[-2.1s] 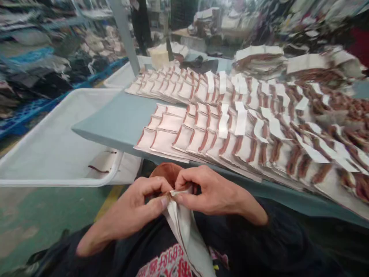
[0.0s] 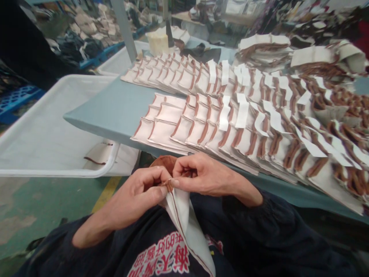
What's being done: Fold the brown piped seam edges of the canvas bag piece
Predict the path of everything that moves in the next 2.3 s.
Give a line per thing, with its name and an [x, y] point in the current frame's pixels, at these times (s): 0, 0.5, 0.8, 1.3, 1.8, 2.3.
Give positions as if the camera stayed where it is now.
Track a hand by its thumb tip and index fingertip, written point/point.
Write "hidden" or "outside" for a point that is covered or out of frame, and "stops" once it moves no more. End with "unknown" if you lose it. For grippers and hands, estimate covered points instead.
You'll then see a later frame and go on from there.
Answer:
cream canvas bag piece with brown piping: [181, 209] [176, 206] [172, 198] [161, 202] [167, 197] [166, 195]
left hand: [169, 191]/[167, 196] [170, 188]/[161, 201] [167, 181]/[163, 196] [162, 180]/[154, 198] [169, 183]/[168, 198] [167, 181]/[171, 194]
right hand: [168, 185]/[180, 185] [163, 186]/[174, 184] [174, 176]/[172, 175] [164, 187]/[169, 192] [176, 189]/[178, 189] [187, 194]/[178, 191]

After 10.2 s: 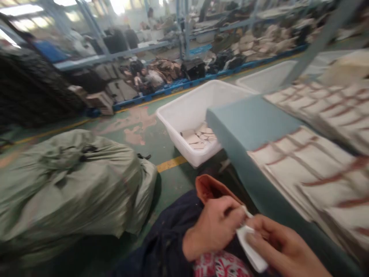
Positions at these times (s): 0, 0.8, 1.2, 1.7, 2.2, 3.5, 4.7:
cream canvas bag piece with brown piping: [220, 197] [260, 197] [274, 198] [272, 200] [272, 202] [277, 218] [279, 229]
white label strip: hidden [287, 243] [314, 249] [301, 245] [301, 247] [308, 244] [307, 258]
left hand: [241, 211]/[241, 220] [277, 208]/[266, 218] [285, 214]/[274, 225] [300, 227]/[290, 238] [295, 226]/[288, 240] [291, 227]/[289, 223] [295, 235]/[293, 248]

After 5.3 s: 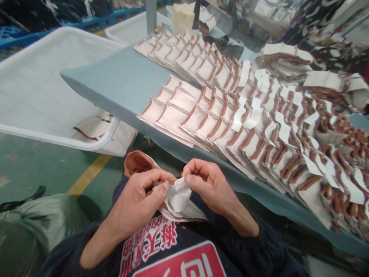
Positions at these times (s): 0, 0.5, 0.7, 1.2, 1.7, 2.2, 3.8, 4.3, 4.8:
cream canvas bag piece with brown piping: [164, 192] [164, 192] [162, 193] [162, 189] [163, 188] [160, 187] hidden hidden [156, 171]
white label strip: [179, 195] [177, 194] [173, 190] [170, 181] [165, 174] [168, 176] hidden hidden hidden
left hand: [170, 183]/[175, 191] [175, 186]/[173, 194] [171, 181]/[167, 189] [162, 174]/[160, 182] [159, 173]/[156, 180] [156, 171]/[158, 176] unknown
right hand: [184, 180]/[185, 182] [179, 182]/[180, 180] [170, 185]/[173, 175] [167, 180]/[165, 168] [166, 171]/[162, 164] [159, 170]/[166, 175] unknown

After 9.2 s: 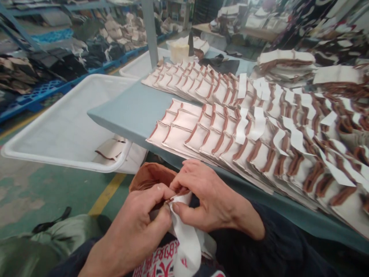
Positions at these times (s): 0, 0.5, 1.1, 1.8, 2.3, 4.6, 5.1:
cream canvas bag piece with brown piping: [165, 200] [168, 194] [170, 194] [168, 195] [170, 204] [166, 213] [170, 219]
white label strip: [187, 237] [184, 232] [179, 228] [180, 231] [181, 246] [191, 255] [194, 261]
left hand: [168, 203]/[176, 216] [165, 200]/[175, 203] [162, 195]/[171, 196] [169, 204]/[179, 201] [169, 198]/[167, 222] [150, 215]/[160, 231] [179, 220]/[171, 240]
right hand: [177, 201]/[174, 200] [175, 197]/[183, 197] [173, 197]/[176, 199] [178, 199]/[179, 203] [184, 211]/[183, 218] [168, 211]/[187, 220] [176, 215]/[195, 222]

